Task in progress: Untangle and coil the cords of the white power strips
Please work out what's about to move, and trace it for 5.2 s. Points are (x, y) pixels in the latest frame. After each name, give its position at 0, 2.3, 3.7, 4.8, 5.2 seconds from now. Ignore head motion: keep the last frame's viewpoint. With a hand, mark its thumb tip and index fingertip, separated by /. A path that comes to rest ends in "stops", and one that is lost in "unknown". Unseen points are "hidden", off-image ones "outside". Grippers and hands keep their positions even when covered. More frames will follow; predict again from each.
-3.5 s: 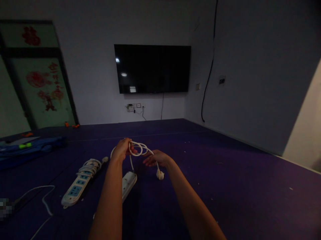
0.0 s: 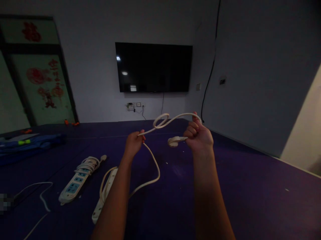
white power strip with cord and plug: (105, 193) (117, 203) (131, 198) (136, 203) (133, 201)
right hand: (194, 120)/(190, 116) (154, 153)/(153, 149) (160, 141)/(168, 141) (155, 127)/(157, 136) (140, 145)/(148, 151)

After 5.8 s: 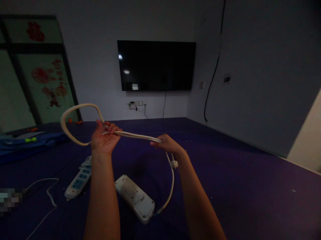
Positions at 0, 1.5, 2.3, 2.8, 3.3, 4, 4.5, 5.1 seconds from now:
left hand: (97, 119)/(106, 125) (26, 134)/(64, 143) (68, 126)/(77, 128) (94, 125)/(104, 124) (110, 122)/(116, 123) (136, 128)/(125, 118) (123, 117)/(117, 122) (108, 115)/(106, 119)
right hand: (150, 145)/(156, 150) (154, 142)/(160, 146) (158, 138)/(163, 143) (158, 129)/(162, 138) (149, 138)/(155, 147) (147, 143)/(152, 151) (146, 140)/(145, 147) (142, 137)/(136, 142)

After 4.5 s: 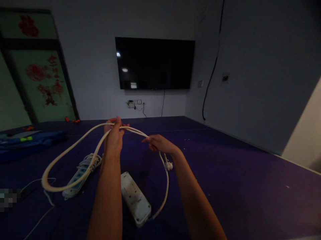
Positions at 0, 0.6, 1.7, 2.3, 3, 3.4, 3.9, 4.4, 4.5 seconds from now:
white power strip with cord and plug: (135, 197) (134, 198) (136, 197) (138, 195) (139, 196) (139, 197) (137, 193) (134, 185) (133, 185)
left hand: (122, 116)/(116, 120) (106, 113)/(104, 117) (140, 120)/(136, 121) (142, 118)/(142, 124) (163, 129)/(162, 126) (164, 131)/(162, 126) (139, 116)/(135, 116) (108, 111)/(113, 114) (89, 114)/(100, 113)
right hand: (145, 138)/(143, 145) (141, 136)/(135, 140) (149, 128)/(144, 129) (157, 122)/(152, 124) (157, 121)/(156, 115) (156, 122)/(158, 119) (139, 149)/(137, 125) (147, 132)/(146, 138) (150, 133)/(150, 137)

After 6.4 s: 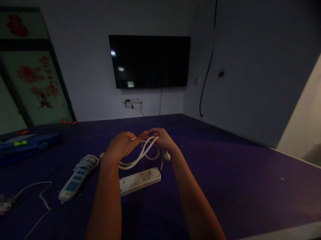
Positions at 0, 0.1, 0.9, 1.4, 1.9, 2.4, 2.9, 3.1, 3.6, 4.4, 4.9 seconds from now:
white power strip with cord and plug: (138, 181) (139, 181) (140, 175) (123, 177) (118, 178) (120, 177) (120, 178) (120, 178) (123, 177) (118, 182) (115, 183)
left hand: (145, 137)/(133, 149) (151, 150)/(136, 155) (150, 131)/(146, 137) (144, 126)/(142, 137) (137, 123)/(140, 131) (140, 121)/(140, 130) (147, 127)/(143, 127) (146, 127)/(141, 129) (140, 124)/(137, 128) (152, 131)/(146, 130) (145, 127)/(140, 129)
right hand: (145, 138)/(146, 136) (143, 139)/(144, 137) (165, 131)/(159, 117) (155, 121)/(148, 120) (136, 140)/(136, 125) (143, 136)/(138, 130) (143, 138)/(141, 121) (142, 137)/(149, 115) (150, 134)/(148, 132) (152, 132)/(155, 135) (149, 134)/(150, 130)

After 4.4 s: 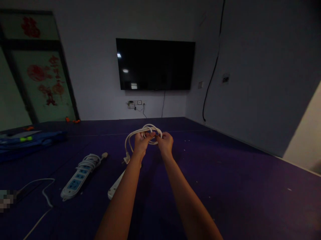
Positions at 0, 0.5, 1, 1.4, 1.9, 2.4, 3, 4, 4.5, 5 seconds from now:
white power strip with cord and plug: (119, 183) (117, 184) (130, 173) (127, 173) (126, 171) (124, 168) (127, 163) (131, 161) (132, 166) (134, 167)
left hand: (156, 134)/(150, 132) (149, 129)/(144, 131) (142, 130)/(138, 133) (137, 132)/(134, 135) (147, 135)/(140, 124) (157, 138)/(155, 128) (158, 136)/(153, 132) (167, 145)/(162, 130) (178, 156)/(174, 156) (137, 125)/(134, 133)
right hand: (155, 135)/(158, 137) (152, 137)/(153, 132) (148, 139)/(149, 142) (145, 137)/(153, 142) (148, 132)/(155, 138) (153, 124)/(161, 135) (166, 118)/(172, 134) (181, 112)/(175, 119) (176, 115)/(166, 112) (163, 126)/(158, 125)

